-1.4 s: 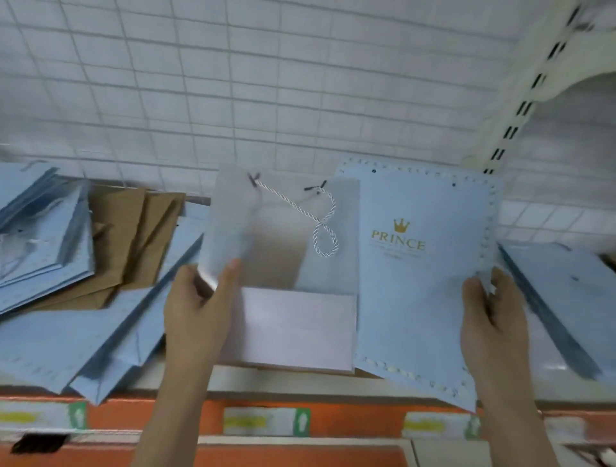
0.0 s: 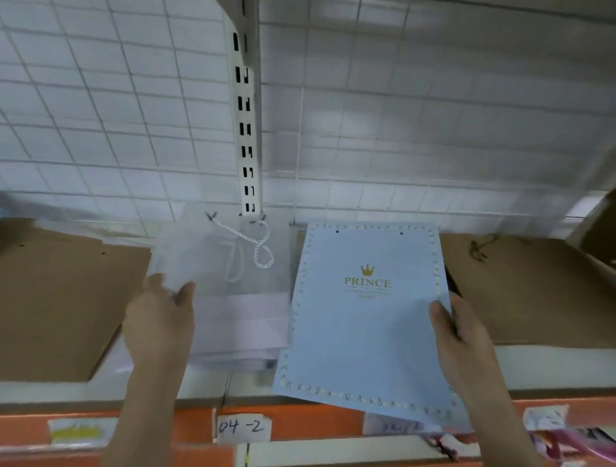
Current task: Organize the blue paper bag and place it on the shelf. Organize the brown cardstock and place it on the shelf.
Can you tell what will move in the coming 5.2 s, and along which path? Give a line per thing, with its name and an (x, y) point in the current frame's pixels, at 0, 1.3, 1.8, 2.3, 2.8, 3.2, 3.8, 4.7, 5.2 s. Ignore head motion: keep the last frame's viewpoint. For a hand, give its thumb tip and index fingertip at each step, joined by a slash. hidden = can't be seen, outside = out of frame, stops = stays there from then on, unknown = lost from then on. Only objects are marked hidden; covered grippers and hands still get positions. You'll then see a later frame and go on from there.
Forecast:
blue PRINCE paper bag: (371, 318) (380, 270) stops
flat brown cardstock bag: (53, 303) (53, 303) (53, 303) (53, 303) (18, 315) (15, 318) (71, 263) outside outside
left hand: (188, 281)/(159, 276) (160, 305)/(153, 296) outside outside outside outside outside outside outside
right hand: (433, 302)/(416, 296) (295, 298)/(296, 288) (52, 311)/(74, 319) (51, 324)/(112, 297) (15, 327)/(53, 286) (33, 329)/(57, 272) (96, 293)/(132, 245) outside outside

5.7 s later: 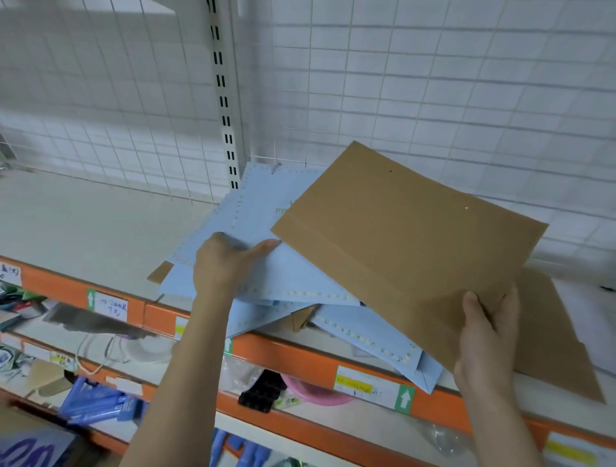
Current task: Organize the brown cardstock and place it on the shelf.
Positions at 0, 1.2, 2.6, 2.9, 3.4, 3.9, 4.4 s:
flat brown cardstock bag: (409, 248) outside outside outside outside outside outside
blue PRINCE paper bag: (284, 236) outside outside outside stops
left hand: (275, 236)/(240, 247) outside outside outside outside outside outside
right hand: (469, 293)/(487, 261) outside outside outside outside outside outside

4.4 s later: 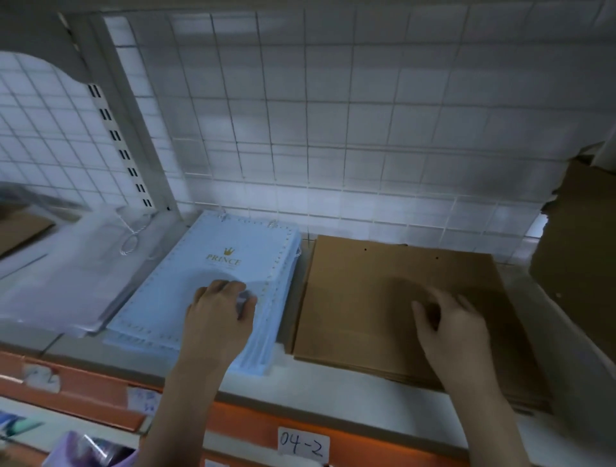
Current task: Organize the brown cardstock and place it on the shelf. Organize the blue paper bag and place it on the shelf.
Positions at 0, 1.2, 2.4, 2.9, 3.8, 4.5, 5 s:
left hand: (248, 300)/(243, 296) outside outside outside outside outside outside
right hand: (418, 303)/(427, 286) outside outside outside outside outside outside

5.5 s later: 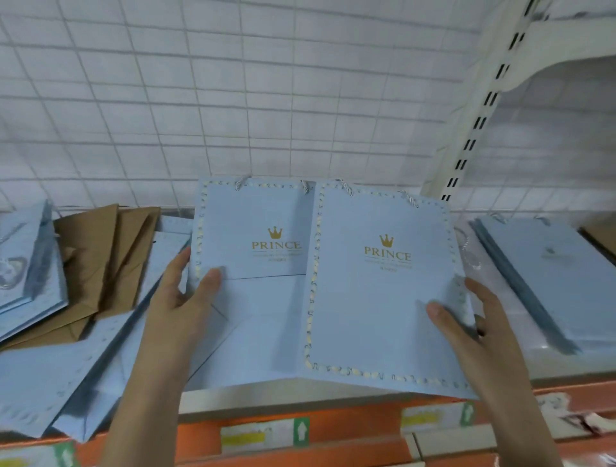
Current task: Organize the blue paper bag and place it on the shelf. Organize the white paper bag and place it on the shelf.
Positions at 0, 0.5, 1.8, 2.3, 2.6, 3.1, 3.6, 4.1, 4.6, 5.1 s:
blue PRINCE paper bag: (387, 287) (569, 282) outside hidden hidden hidden hidden hidden hidden hidden
blue PRINCE paper bag with folded base: (265, 279) (445, 276) (590, 279) (581, 281) (598, 279) (598, 279) hidden hidden hidden hidden
left hand: (218, 267)/(204, 240) (424, 270)/(413, 247) (560, 261)/(545, 241) (537, 269)/(509, 261) (550, 268)/(527, 261) (371, 336)/(366, 337) (48, 415)/(61, 417) outside outside outside
right hand: (430, 304)/(460, 276) outside outside outside outside (514, 314)/(511, 301) (296, 361)/(293, 354) (122, 293)/(124, 288) outside outside

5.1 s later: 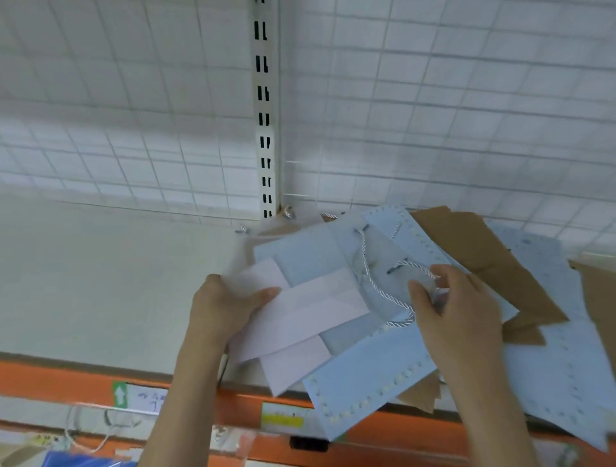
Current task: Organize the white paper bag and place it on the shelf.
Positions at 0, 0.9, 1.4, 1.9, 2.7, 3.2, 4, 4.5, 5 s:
translucent white gift bag with rope handle: (289, 284) (291, 260) (351, 248) (317, 289) (371, 271) (513, 314) outside outside outside
translucent white gift bag with rope handle: (342, 289) (423, 285) (439, 313) (423, 312) (482, 303) outside outside outside outside
left hand: (274, 285)/(227, 281) (253, 243)/(240, 246) (306, 213)/(315, 203) (278, 236)/(286, 241) (333, 215)/(330, 211) (488, 248)/(479, 252) (615, 315)/(581, 283) (612, 302)/(601, 249) outside
right hand: (411, 282)/(428, 273) (492, 249)/(506, 241) (452, 306)/(511, 268) (451, 296)/(472, 286) (483, 283)/(496, 298) outside outside outside outside

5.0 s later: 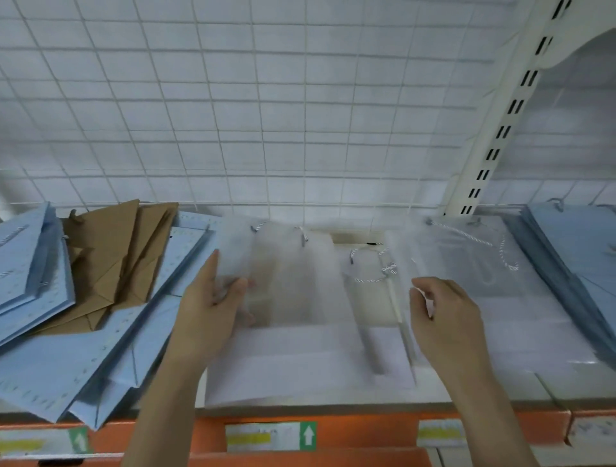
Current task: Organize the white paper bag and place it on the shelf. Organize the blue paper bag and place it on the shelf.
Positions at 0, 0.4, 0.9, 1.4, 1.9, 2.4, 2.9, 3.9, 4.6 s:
translucent white gift bag with rope handle: (284, 313) (346, 305) (330, 289) (330, 289) (330, 289) (330, 289) (330, 289) (330, 289) hidden
blue PRINCE paper bag with rope handle: (21, 255) (21, 255) (21, 255) (21, 255) (21, 255) outside outside (95, 310) (316, 317)
blue PRINCE paper bag with rope handle: (43, 299) (43, 299) (43, 299) (43, 299) (43, 299) (43, 299) (14, 352) (234, 358) (436, 380)
left hand: (243, 278)/(231, 244) (305, 282)/(287, 254) (256, 283)/(249, 279) outside outside outside outside (49, 275)/(51, 283) (258, 281)/(253, 297)
right hand: (417, 292)/(412, 280) (435, 304)/(436, 298) (363, 292)/(361, 284) (116, 276)/(118, 272) (11, 283)/(22, 280) (32, 295)/(51, 290) outside (259, 301)/(255, 296) (477, 304)/(460, 312)

